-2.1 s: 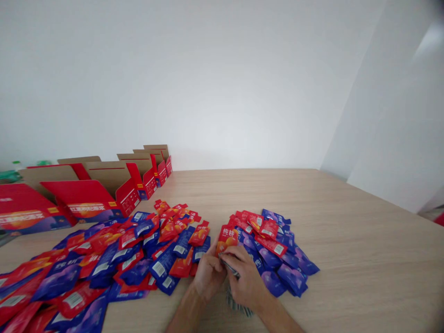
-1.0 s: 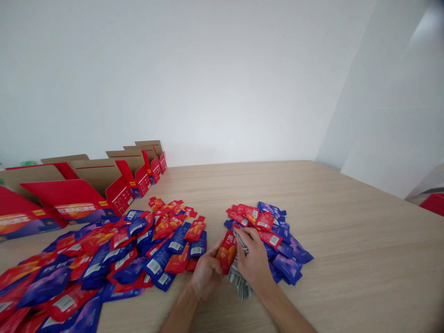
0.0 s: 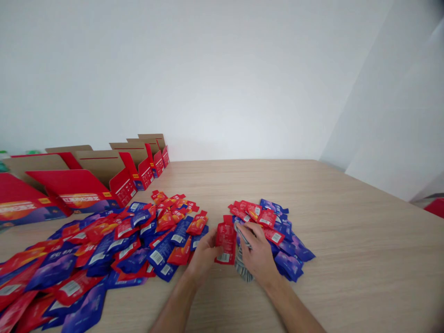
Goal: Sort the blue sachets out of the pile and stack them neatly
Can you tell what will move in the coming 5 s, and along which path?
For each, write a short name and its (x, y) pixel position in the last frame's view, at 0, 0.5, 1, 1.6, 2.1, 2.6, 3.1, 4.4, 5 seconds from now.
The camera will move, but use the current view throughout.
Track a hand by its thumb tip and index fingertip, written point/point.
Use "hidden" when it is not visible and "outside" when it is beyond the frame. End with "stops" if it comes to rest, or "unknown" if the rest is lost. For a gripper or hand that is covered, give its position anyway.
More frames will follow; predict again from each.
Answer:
striped gray cloth: (242, 265) (242, 276) (242, 279) (248, 294) (250, 287) (254, 298) (251, 283) (243, 277) (242, 287)
red sachet: (225, 241) (227, 247) (228, 252) (208, 226) (211, 232) (211, 224) stops
blue sachet: hidden hidden hidden (241, 227) (241, 227) (240, 226) (231, 225) (227, 251) (225, 244)
left hand: (225, 253)/(228, 226) (221, 264)/(225, 221) (220, 269)/(228, 224) (208, 238)/(204, 213) (228, 236)/(231, 227) (241, 231)/(237, 223) (236, 232)/(225, 211) (225, 233)/(236, 234) (224, 244)/(228, 229)
right hand: (243, 237)/(236, 225) (237, 246)/(224, 234) (239, 244)/(229, 232) (239, 256)/(226, 252) (246, 245)/(240, 236) (246, 255)/(240, 247) (245, 237)/(242, 235) (238, 239)/(231, 231) (235, 244)/(228, 240)

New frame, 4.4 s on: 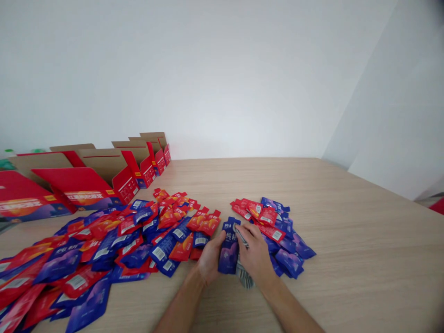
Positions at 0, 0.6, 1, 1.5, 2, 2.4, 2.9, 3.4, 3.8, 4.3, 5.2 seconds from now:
striped gray cloth: (243, 274) (243, 283) (240, 279) (244, 290) (241, 272) (244, 278) (243, 277) (242, 267) (245, 268) (243, 267) (239, 281)
blue sachet: (228, 248) (226, 241) (218, 233) (226, 237) (226, 242) (199, 220) (197, 224) stops
blue sachet: hidden (230, 231) (230, 231) (230, 231) (230, 231) (230, 231) (229, 241) stops
left hand: (225, 231)/(237, 232) (225, 241)/(229, 227) (216, 227)/(218, 222) (222, 229)/(231, 229) (224, 231)/(230, 224) (206, 228)/(206, 213) (225, 249)/(226, 225) (223, 252)/(230, 236) (227, 259)/(233, 243) (220, 237)/(226, 230) (224, 258)/(225, 246)
right hand: (238, 237)/(231, 229) (236, 241)/(228, 238) (234, 244)/(227, 239) (229, 252)/(219, 250) (241, 235)/(234, 228) (240, 237)/(233, 235) (238, 241)/(230, 238) (243, 240)/(234, 238) (245, 238)/(237, 236) (244, 232)/(237, 226) (234, 254)/(223, 254)

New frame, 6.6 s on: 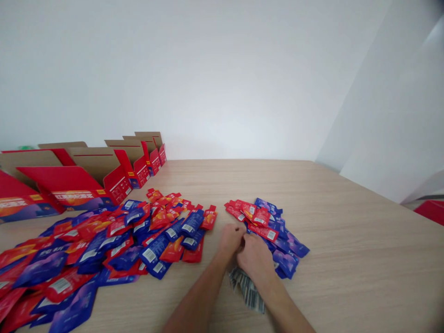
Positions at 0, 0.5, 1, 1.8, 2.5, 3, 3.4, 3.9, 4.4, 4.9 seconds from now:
striped gray cloth: (246, 287) (249, 284) (246, 288) (224, 277) (232, 274) (233, 266) (220, 285) (230, 280) (229, 284) (232, 285)
blue sachet: hidden (243, 235) (216, 236) (216, 234) (220, 243) (215, 240) (212, 239) (219, 246) stops
red sachet: hidden (253, 228) (218, 218) (239, 288) stops
left hand: (243, 230)/(244, 239) (245, 218)/(243, 218) (208, 216)/(206, 217) (215, 231)/(217, 227) (222, 241)/(226, 228) unknown
right hand: (246, 247)/(242, 241) (249, 241)/(245, 237) (244, 242)/(239, 242) (226, 241)/(220, 236) (230, 236)/(222, 230) (237, 231)/(233, 223) (220, 246)/(212, 237) (229, 238)/(221, 231) (229, 238)/(223, 230) (229, 240)/(220, 232)

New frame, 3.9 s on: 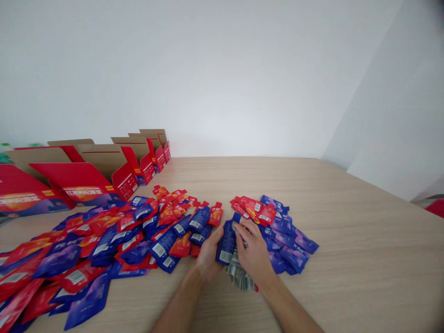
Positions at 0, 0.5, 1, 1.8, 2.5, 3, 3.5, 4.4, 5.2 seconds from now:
striped gray cloth: (240, 275) (239, 279) (243, 280) (246, 303) (246, 303) (246, 303) (246, 303) (246, 303) (235, 274)
blue sachet: (228, 241) (229, 241) (228, 244) (235, 243) (235, 247) (199, 220) stops
red sachet: (250, 283) (250, 283) (250, 283) (250, 283) (250, 283) (245, 256) (245, 253) (235, 248) (223, 228)
left hand: (224, 227)/(231, 224) (232, 235)/(231, 220) (232, 238)/(234, 226) (235, 238)/(238, 230) (239, 241)/(243, 237) (192, 224)/(191, 206) (234, 246)/(235, 236) (238, 254)/(242, 246) (223, 236)/(223, 219)
right hand: (238, 234)/(230, 227) (239, 234)/(232, 226) (238, 236)/(229, 228) (248, 222)/(244, 226) (243, 226)/(245, 237) (246, 244)/(239, 242) (246, 256)/(247, 239) (244, 222)/(245, 237) (238, 239)/(233, 239)

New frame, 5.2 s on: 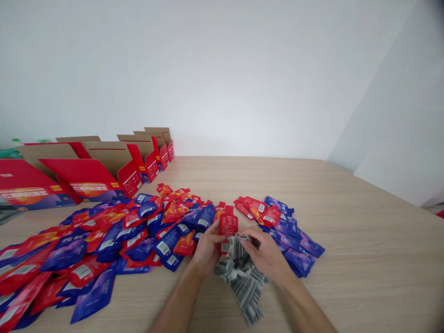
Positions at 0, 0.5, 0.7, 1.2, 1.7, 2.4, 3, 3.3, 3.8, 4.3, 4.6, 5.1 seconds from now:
striped gray cloth: (241, 276) (229, 256) (231, 263) (238, 254) (236, 265) (238, 260) (234, 240) (231, 243) (231, 251) (244, 246) (237, 267) (241, 262)
red sachet: (228, 228) (226, 225) (220, 226) (220, 230) (217, 227) (221, 227) (226, 229) (226, 226) (227, 227) (231, 245) (229, 232) (224, 236)
left hand: (228, 237)/(228, 219) (222, 228)/(218, 218) (216, 224)/(213, 216) (219, 225)/(219, 218) (214, 222)/(214, 215) (217, 222)/(220, 217) (225, 225)/(229, 224) (222, 225)/(226, 224) (222, 226)/(221, 216) (233, 234)/(236, 226) (226, 230)/(225, 220) (224, 232)/(217, 220)
right hand: (243, 240)/(238, 240) (226, 253)/(221, 235) (237, 243)/(231, 225) (235, 287)/(229, 265) (248, 237)/(248, 222) (238, 250)/(234, 245) (235, 248)/(229, 231) (232, 256)/(221, 236) (231, 246)/(224, 233) (245, 231)/(243, 219) (233, 249)/(225, 239) (239, 237)/(236, 229)

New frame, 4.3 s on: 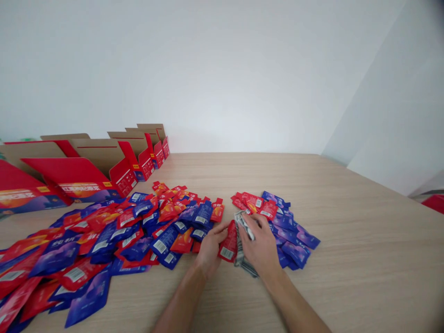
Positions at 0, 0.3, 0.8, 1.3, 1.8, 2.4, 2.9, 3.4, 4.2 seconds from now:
striped gray cloth: (243, 242) (235, 263) (239, 258) (230, 253) (235, 265) (241, 277) (252, 276) (254, 276) (249, 269)
red sachet: (230, 241) (227, 228) (222, 232) (225, 225) (226, 232) (192, 217) (199, 222) stops
red sachet: hidden hidden hidden hidden hidden (243, 205) (243, 205) (244, 207) (227, 216)
left hand: (231, 230)/(234, 222) (224, 226)/(223, 216) (222, 228)/(214, 216) (223, 224)/(220, 212) (224, 227)/(224, 217) (196, 220)/(192, 204) (242, 216)/(247, 209) (250, 214)/(252, 215) (224, 211)/(226, 218)
right hand: (244, 227)/(241, 215) (231, 245)/(223, 235) (237, 233)/(234, 226) (231, 249)/(220, 240) (232, 249)/(224, 241) (233, 248)/(228, 248) (247, 246)/(245, 245) (249, 245)/(246, 243) (243, 240)/(236, 232)

